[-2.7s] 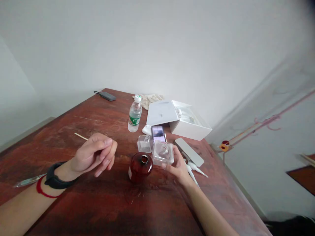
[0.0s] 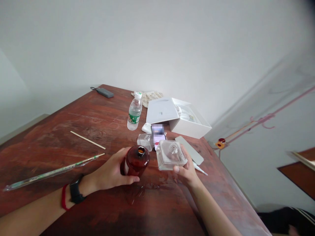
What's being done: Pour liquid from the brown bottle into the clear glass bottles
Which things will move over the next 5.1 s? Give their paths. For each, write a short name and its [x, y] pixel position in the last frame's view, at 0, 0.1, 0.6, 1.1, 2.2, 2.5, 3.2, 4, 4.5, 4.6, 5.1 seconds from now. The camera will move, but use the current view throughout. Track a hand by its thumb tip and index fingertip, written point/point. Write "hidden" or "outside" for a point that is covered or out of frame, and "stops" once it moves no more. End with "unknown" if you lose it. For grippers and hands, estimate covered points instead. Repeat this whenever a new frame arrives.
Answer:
square clear glass bottle: [171, 155] [171, 156] [170, 158] [167, 159] [163, 157] stops
left hand: [141, 180]/[142, 155] [140, 179]/[141, 152] [136, 173]/[137, 146] [136, 172]/[137, 148] [136, 170]/[137, 145] [136, 172]/[137, 146] stops
right hand: [173, 168]/[169, 147] [174, 169]/[169, 148] [174, 172]/[170, 148] [170, 175]/[168, 149] [165, 172]/[164, 148] stops

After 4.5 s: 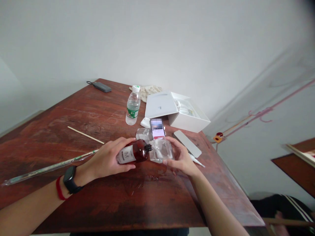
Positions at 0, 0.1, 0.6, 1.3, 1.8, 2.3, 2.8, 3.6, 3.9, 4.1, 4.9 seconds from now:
square clear glass bottle: [161, 150] [161, 150] [162, 151] [164, 149] [168, 153] [169, 153] stops
left hand: [134, 166]/[135, 141] [134, 166]/[135, 141] [135, 167]/[136, 141] [137, 169]/[136, 141] [138, 174]/[138, 144] [139, 175]/[139, 145] [139, 174]/[139, 144] [139, 176]/[140, 145] stops
right hand: [162, 162]/[162, 140] [161, 163]/[162, 140] [162, 163]/[162, 140] [164, 162]/[162, 139] [167, 166]/[165, 141] [168, 166]/[165, 140] [170, 166]/[167, 139] stops

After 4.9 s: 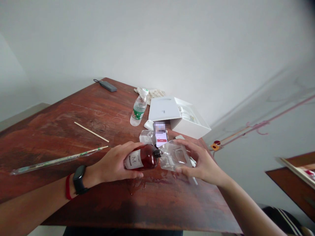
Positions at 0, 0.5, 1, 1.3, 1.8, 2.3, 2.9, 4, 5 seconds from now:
square clear glass bottle: [175, 157] [175, 157] [174, 159] [175, 159] [176, 160] [177, 160] [178, 161] stops
left hand: [145, 177]/[146, 146] [145, 178]/[146, 145] [145, 179]/[146, 147] [145, 179]/[147, 147] [145, 180]/[147, 147] [146, 180]/[148, 148] [145, 183]/[147, 151] [145, 185]/[147, 152] [145, 185]/[147, 153]
right hand: [175, 167]/[173, 143] [175, 168]/[173, 144] [174, 170]/[171, 146] [176, 171]/[174, 145] [177, 171]/[173, 146] [178, 171]/[172, 146] [178, 173]/[172, 148] stops

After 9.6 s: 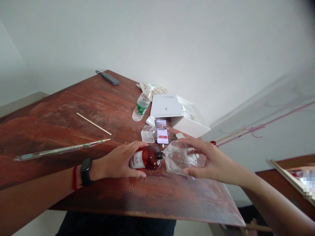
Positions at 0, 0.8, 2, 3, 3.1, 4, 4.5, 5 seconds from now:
right hand: [182, 172]/[174, 143] [182, 173]/[174, 143] [184, 173]/[175, 142] [184, 170]/[171, 140] [184, 170]/[171, 140] [185, 167]/[169, 140] stops

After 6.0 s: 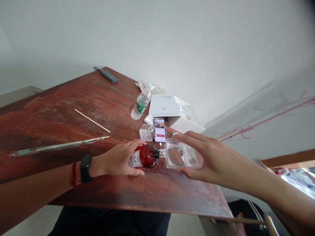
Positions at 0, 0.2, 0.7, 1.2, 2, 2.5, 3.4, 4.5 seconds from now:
square clear glass bottle: [182, 154] [181, 154] [181, 153] [180, 153] [178, 152] [178, 151] [176, 152] [173, 154]
right hand: [182, 161]/[167, 137] [183, 162]/[168, 136] [180, 163]/[166, 133] [178, 163]/[165, 133] [176, 162]/[162, 132] [176, 161]/[160, 136] [172, 160]/[158, 136] [173, 160]/[159, 139]

